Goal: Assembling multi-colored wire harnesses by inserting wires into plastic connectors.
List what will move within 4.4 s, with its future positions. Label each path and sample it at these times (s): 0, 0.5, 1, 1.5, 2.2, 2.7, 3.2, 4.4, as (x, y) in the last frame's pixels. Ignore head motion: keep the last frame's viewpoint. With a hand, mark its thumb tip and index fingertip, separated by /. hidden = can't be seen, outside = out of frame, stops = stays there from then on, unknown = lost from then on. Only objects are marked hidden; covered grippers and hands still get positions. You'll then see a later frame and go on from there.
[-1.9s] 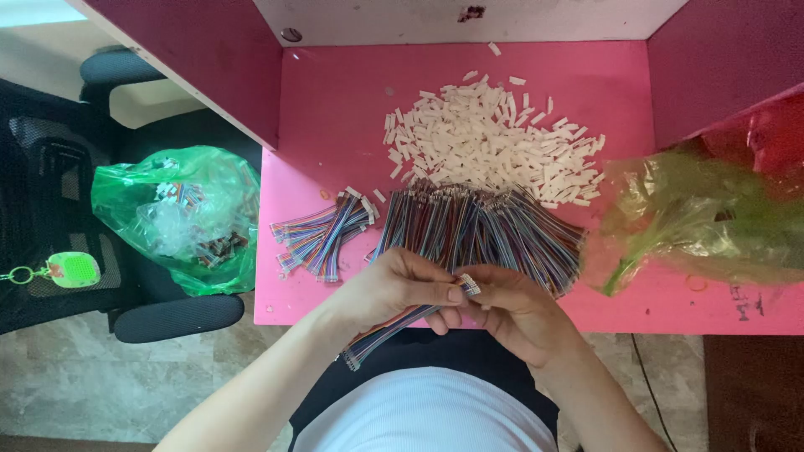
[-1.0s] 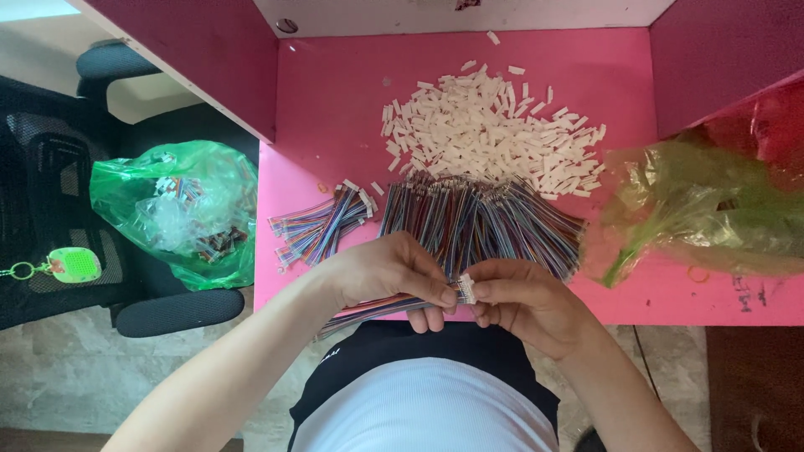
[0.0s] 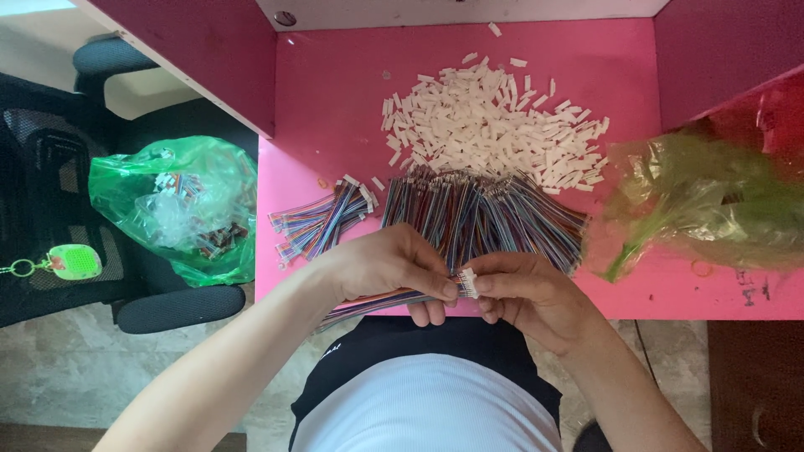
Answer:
multicolored ribbon cable: (386, 300) (387, 303) (392, 305) (403, 285) (405, 273) (424, 266) (336, 222) (327, 214)
white plastic connector: (469, 282) (467, 283) (470, 267) (467, 270) (458, 244) (464, 251) (347, 177) (343, 170)
left hand: (453, 292)/(447, 303) (454, 295)/(449, 303) (458, 282)/(457, 293) (449, 280)/(437, 293) (440, 255)/(445, 256) (456, 270)/(444, 267) (348, 184)/(332, 168) (470, 259)/(476, 250)
right hand: (486, 282)/(470, 273) (481, 283)/(469, 276) (474, 275)/(469, 267) (468, 281)/(463, 272) (479, 268)/(468, 253) (466, 265)/(459, 269) (571, 230)/(585, 215) (473, 273)/(465, 290)

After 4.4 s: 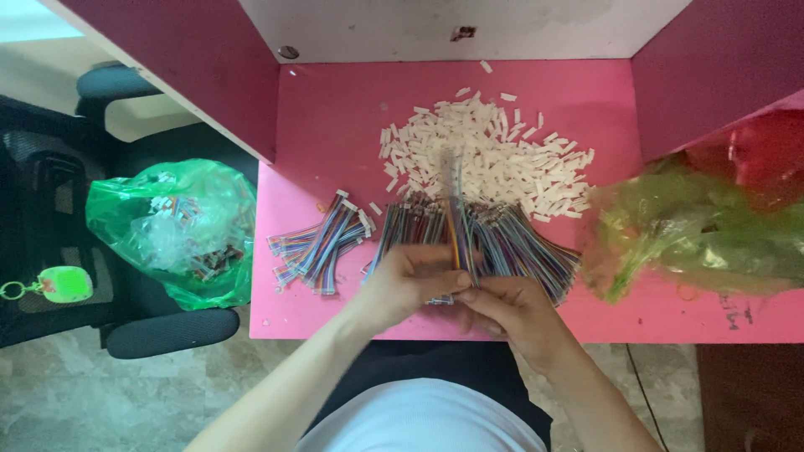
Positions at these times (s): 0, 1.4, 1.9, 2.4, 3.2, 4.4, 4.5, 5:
multicolored ribbon cable: (456, 223) (436, 314) (428, 321) (418, 306) (412, 305) (392, 336) (388, 329) (385, 325)
white plastic connector: hidden hidden hidden hidden (483, 286) (464, 312) stops
left hand: (465, 282)/(471, 273) (461, 279)/(471, 283) (462, 283)/(471, 288) (450, 259)/(461, 267) (443, 260)/(452, 267) (449, 326)/(452, 335) (444, 321)/(443, 331) (444, 317)/(444, 327)
right hand: (467, 296)/(460, 312) (494, 239)/(477, 273) (469, 254)/(450, 260) (482, 251)/(488, 289) (486, 243)/(454, 247) (475, 313)/(457, 302) (483, 308)/(466, 300) (485, 305)/(466, 293)

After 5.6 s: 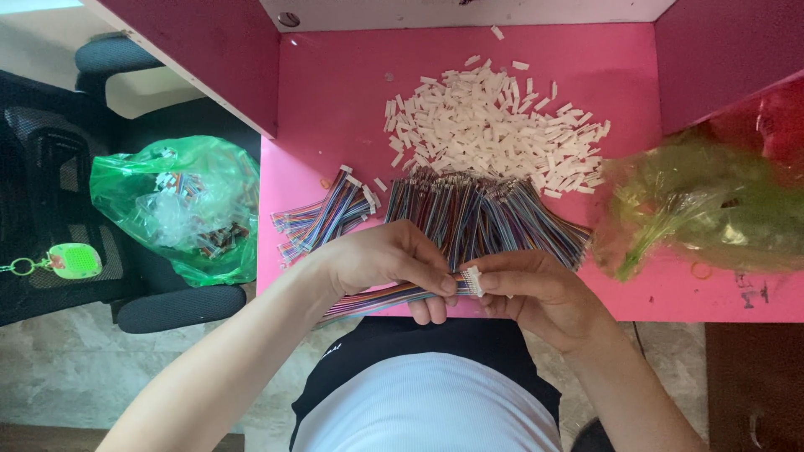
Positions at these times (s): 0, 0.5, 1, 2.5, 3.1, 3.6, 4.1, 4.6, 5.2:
multicolored ribbon cable: (389, 296) (389, 297) (391, 299) (398, 306) (402, 274) (415, 267) (336, 218) stops
white plastic connector: (474, 281) (469, 277) (472, 284) (474, 272) (470, 261) (464, 249) (343, 175) hidden hidden
left hand: (452, 288)/(449, 299) (452, 287)/(447, 298) (451, 290)/(451, 300) (446, 276)/(452, 280) (458, 274)/(446, 279) (457, 263)/(446, 266) (337, 183)/(335, 178) (394, 203)/(392, 186) (433, 218)/(432, 206)
right hand: (494, 279)/(473, 268) (487, 276)/(472, 265) (488, 282)/(472, 272) (487, 277)/(475, 264) (472, 274)/(468, 263) (474, 254)/(465, 248) (601, 229)/(599, 230) (592, 244)/(594, 238) (588, 243)/(595, 243)

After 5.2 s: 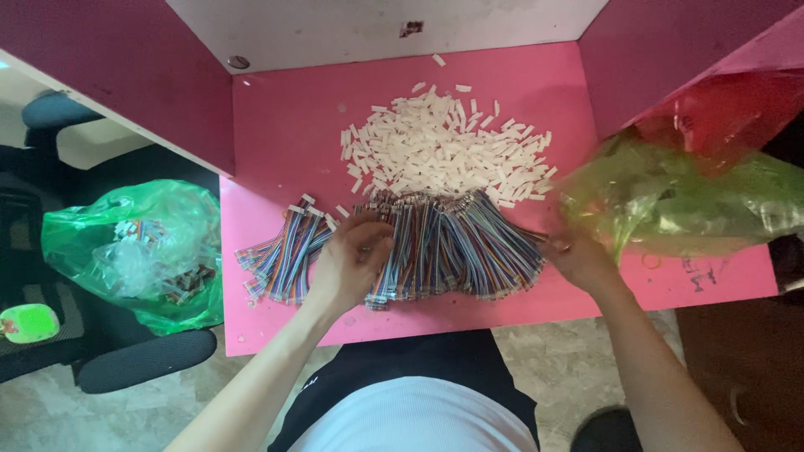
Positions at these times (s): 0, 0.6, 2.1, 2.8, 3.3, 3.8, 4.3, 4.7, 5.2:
multicolored ribbon cable: (518, 229) (435, 236) (401, 326) (396, 325) (385, 314) (369, 326) (357, 333) stops
white plastic connector: hidden hidden hidden hidden (450, 276) (431, 284) (433, 306) stops
left hand: (388, 242)/(387, 229) (452, 287)/(466, 285) (434, 280)/(441, 285) (428, 284)/(439, 286) (417, 271)/(431, 278) (411, 297)/(420, 305) (409, 319)/(410, 330) (411, 320)/(412, 330) (414, 315)/(412, 326)
right hand: (546, 246)/(553, 245) (478, 278)/(468, 284) (452, 245)/(428, 255) (440, 261)/(427, 267) (452, 250)/(427, 239) (441, 297)/(427, 290) (449, 303)/(433, 293) stops

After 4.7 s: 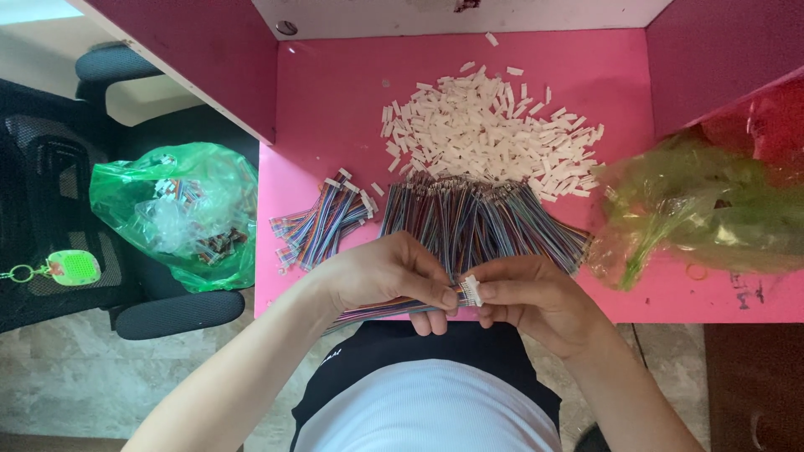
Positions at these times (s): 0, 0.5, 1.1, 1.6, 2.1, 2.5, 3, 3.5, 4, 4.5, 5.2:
multicolored ribbon cable: (392, 306) (392, 302) (392, 302) (399, 304) (407, 283) (420, 259) (332, 231) (322, 224) stops
multicolored ribbon cable: hidden hidden hidden hidden hidden hidden hidden hidden (429, 194) (464, 193) (399, 276)
white plastic connector: (472, 290) (473, 287) (469, 280) (465, 273) (467, 265) (464, 243) (337, 188) (330, 185) stops
handful of white plastic connectors: hidden hidden hidden hidden hidden hidden (557, 147) (537, 136) (533, 188) (464, 281) (477, 273)
left hand: (451, 300)/(449, 311) (455, 295)/(450, 307) (454, 293)/(449, 303) (452, 286)/(456, 298) (462, 279)/(448, 297) (452, 261)/(441, 271) (337, 194)/(329, 190) (454, 289)/(449, 243) (409, 233)/(409, 211) (425, 240)/(431, 231) (413, 212)/(427, 210)
right hand: (491, 288)/(475, 276) (491, 286)/(476, 274) (482, 279)/(471, 272) (471, 281)/(463, 271) (476, 271)/(470, 259) (474, 251)/(466, 246) (533, 152)/(569, 126) (529, 129)/(539, 127) (531, 158)/(517, 145) (439, 260)/(438, 273) (441, 290)/(435, 288)

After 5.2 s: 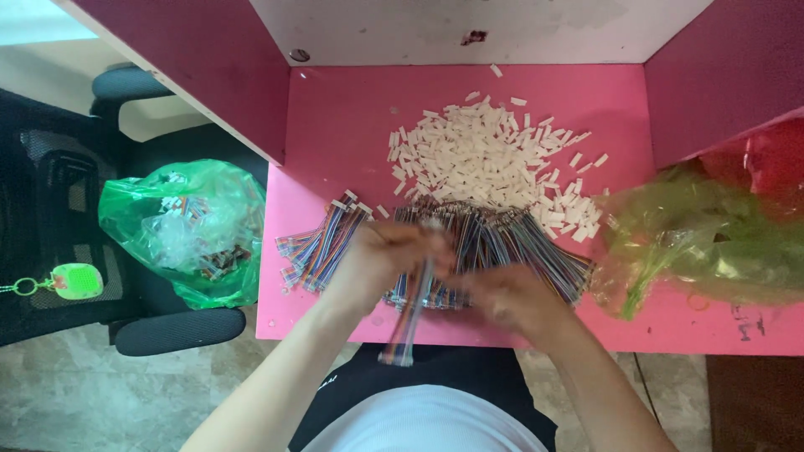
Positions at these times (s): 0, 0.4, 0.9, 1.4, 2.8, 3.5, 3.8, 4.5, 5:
multicolored ribbon cable: (413, 295) (418, 312) (423, 306) (413, 305) (406, 303) (392, 306) (389, 306) (392, 311) (405, 292)
white plastic connector: hidden hidden hidden hidden (492, 267) (464, 285) (461, 283) (455, 280) (455, 277)
handful of white plastic connectors: (488, 293) (497, 288) (499, 289) (498, 287) (497, 304) (511, 305) (512, 307) (496, 281) (493, 277)
left hand: (428, 232)/(440, 231) (461, 275)/(467, 279) (457, 271)/(466, 280) (444, 268)/(455, 275) (451, 276)/(462, 283) (448, 294)/(448, 305) (448, 295)/(446, 304) (449, 300)/(441, 309) (443, 292)/(435, 304)
right hand: (453, 310)/(446, 307) (473, 251)/(457, 261) (476, 252)/(465, 265) (491, 245)/(458, 245) (479, 273)/(452, 257) (482, 280)/(466, 274) (475, 279)/(459, 276) (463, 289)/(457, 284) (459, 286)/(455, 281)

